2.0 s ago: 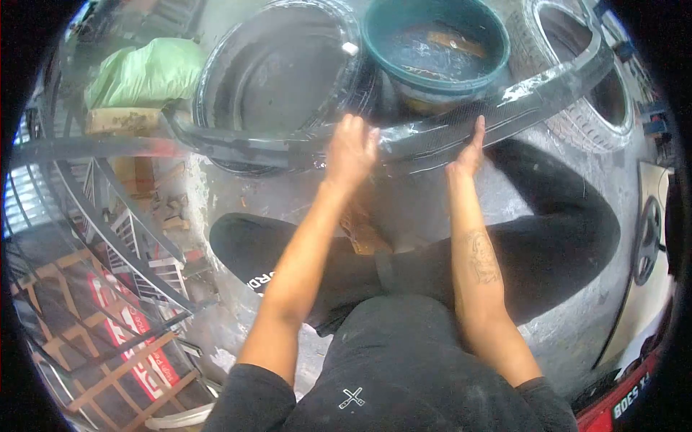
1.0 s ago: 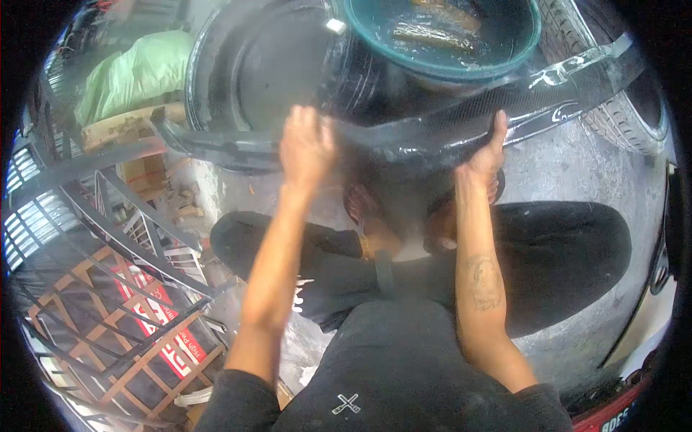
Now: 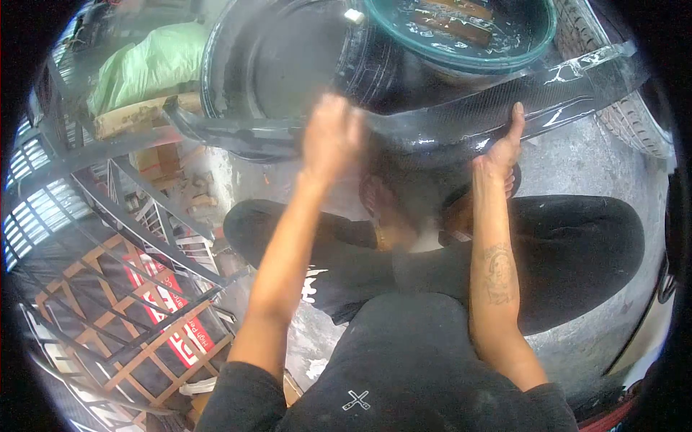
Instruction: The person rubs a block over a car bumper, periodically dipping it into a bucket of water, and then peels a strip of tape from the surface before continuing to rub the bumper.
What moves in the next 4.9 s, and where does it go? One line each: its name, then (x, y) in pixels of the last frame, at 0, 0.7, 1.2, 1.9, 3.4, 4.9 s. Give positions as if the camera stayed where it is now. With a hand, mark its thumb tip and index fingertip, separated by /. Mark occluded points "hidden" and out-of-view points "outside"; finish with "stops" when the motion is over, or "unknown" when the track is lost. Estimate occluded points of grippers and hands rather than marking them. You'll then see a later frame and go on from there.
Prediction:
black carbon-fiber bumper lip: (416, 136) (426, 133) (425, 136) (406, 137) (323, 139) (345, 124)
sanding block wrapped in black sandpaper: hidden hidden hidden (272, 120) (228, 132) hidden
left hand: (360, 114)/(346, 114) (387, 123)/(372, 124) (370, 106)/(357, 109) (285, 109)/(268, 114) (230, 120)/(234, 127) (308, 94)/(300, 97)
right hand: (518, 106)/(495, 107) (522, 106)/(500, 108) (522, 105)/(500, 103) (522, 103)/(507, 96) (357, 165)/(352, 107) (324, 139)/(353, 117)

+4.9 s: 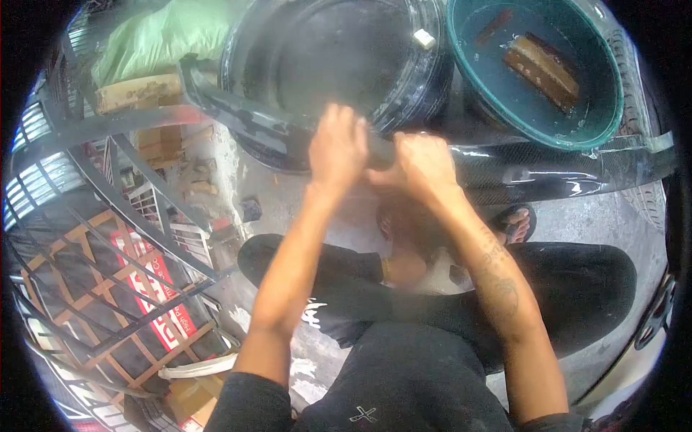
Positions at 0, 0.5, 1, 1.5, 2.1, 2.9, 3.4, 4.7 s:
black carbon-fiber bumper lip: (395, 162) (399, 176) (399, 173) (407, 172) (407, 170) (405, 172) (408, 172) (413, 173)
sanding block wrapped in black sandpaper: hidden (279, 166) hidden hidden hidden hidden hidden (337, 143)
left hand: (361, 120)/(349, 120) (287, 156)/(276, 156) (344, 137)/(330, 136) (366, 152)/(351, 148) (343, 123)/(332, 126) (333, 128)/(323, 133) (340, 132)/(329, 134) (350, 141)/(336, 144)
right hand: (370, 174)/(404, 156) (395, 194)/(432, 173) (394, 182)/(431, 170) stops

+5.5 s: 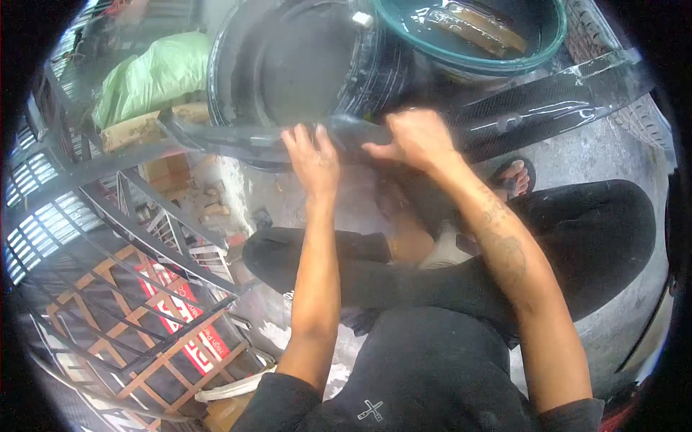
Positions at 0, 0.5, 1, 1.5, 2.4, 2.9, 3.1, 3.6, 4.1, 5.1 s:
black carbon-fiber bumper lip: (381, 138) (385, 140) (377, 139) (378, 137) (402, 143) (461, 131) (468, 132) (434, 137) stops
sanding block wrapped in black sandpaper: (310, 134) hidden hidden hidden (307, 149) outside outside outside (323, 150) (301, 142)
left hand: (319, 126)/(310, 130) (324, 121)/(311, 124) (317, 125)/(308, 128) (320, 126)/(310, 128) (319, 138)/(303, 140) outside (480, 53)/(471, 46) outside (317, 140)/(316, 130) (278, 142)/(285, 128)
right hand: (368, 149)/(401, 134) (370, 149)/(402, 135) (369, 151)/(400, 135) (368, 149)/(401, 134) (360, 137)/(397, 129) (370, 125)/(386, 129) (371, 113)/(372, 102) (394, 57)/(387, 62) (323, 122)/(333, 133) (321, 123)/(322, 93)

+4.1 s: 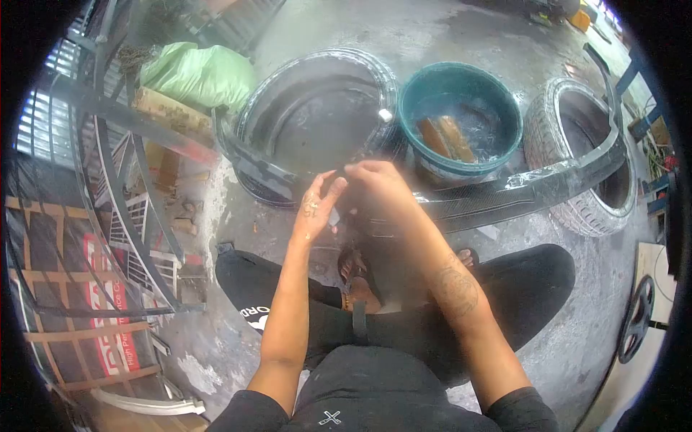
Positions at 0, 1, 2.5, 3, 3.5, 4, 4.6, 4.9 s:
sanding block wrapped in black sandpaper: (335, 188) (318, 180) (328, 189) stops
left hand: (339, 177)/(332, 175) (306, 171)/(311, 166) (305, 171)/(328, 160) (276, 177)/(314, 155) (342, 186)/(335, 167) (315, 181)/(326, 164) (294, 177)/(317, 157) (297, 176)/(316, 159)
right hand: (348, 166)/(347, 178) (348, 165)/(354, 150) (344, 180)/(340, 163) (353, 182)/(349, 168) (342, 178)/(349, 149) (340, 180)/(339, 168) (349, 174)/(346, 166) (344, 173)/(342, 168)

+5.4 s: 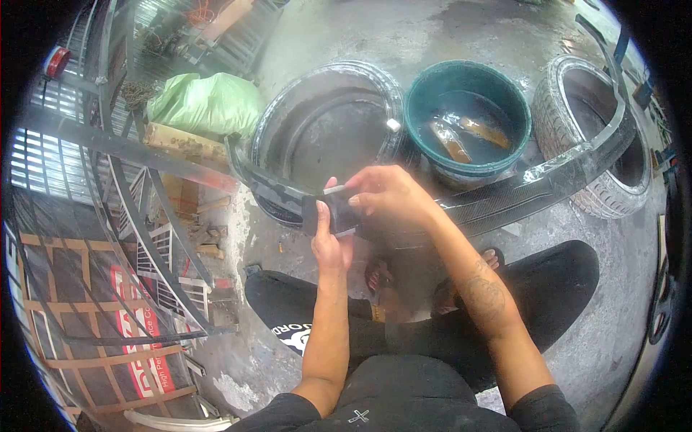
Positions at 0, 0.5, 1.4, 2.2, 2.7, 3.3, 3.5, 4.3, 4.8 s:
black carbon-fiber bumper lip: (405, 230) (405, 230) (405, 230) (375, 213) (380, 204) (382, 201) (381, 200) (390, 201) (398, 204)
sanding block wrapped in black sandpaper: (339, 212) (338, 213) (337, 212) (323, 201) (328, 192) (336, 195) (333, 192) hidden hidden
left hand: (315, 202)/(333, 182) (304, 206)/(334, 186) (312, 199)/(336, 185) (334, 198)/(322, 191) (337, 190)/(324, 183) (341, 189)/(332, 189) (341, 188)/(334, 185) (368, 199)/(360, 193) (377, 206)/(369, 201)
right hand: (352, 202)/(348, 189) (349, 202)/(340, 186) (349, 204)/(338, 177) (373, 226)/(394, 211) (374, 224)/(394, 210) (374, 222)/(394, 209) (384, 203)/(390, 205) (400, 184)/(396, 183) (400, 187)/(397, 184)

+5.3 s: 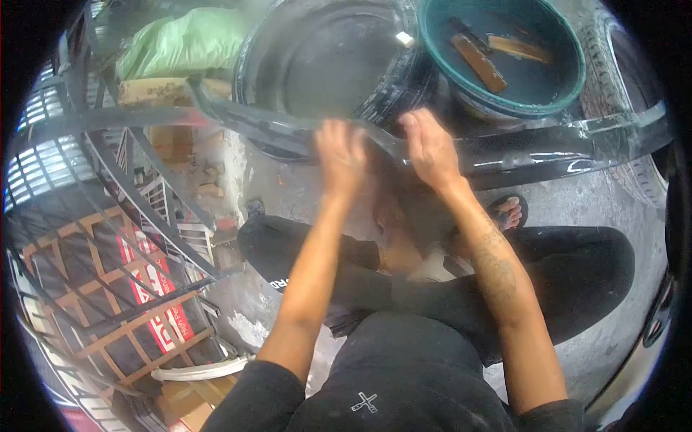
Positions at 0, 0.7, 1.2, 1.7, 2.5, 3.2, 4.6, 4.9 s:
black carbon-fiber bumper lip: (398, 157) (387, 149) (390, 149) (390, 150) (387, 149) (385, 153) (393, 159) (364, 150)
left hand: (359, 130)/(346, 127) (339, 120)/(327, 116) (339, 117)/(328, 115) (335, 116)/(324, 117) (315, 117)/(291, 118) (350, 121)/(337, 119) (346, 119)/(331, 116) (299, 117)/(283, 117)
right hand: (406, 122)/(405, 122) (379, 159)/(406, 147) (379, 159)/(406, 147) (380, 161)/(406, 149) (379, 159)/(405, 148) (395, 120)/(401, 121) (401, 117)/(407, 122) (369, 162)/(372, 131)

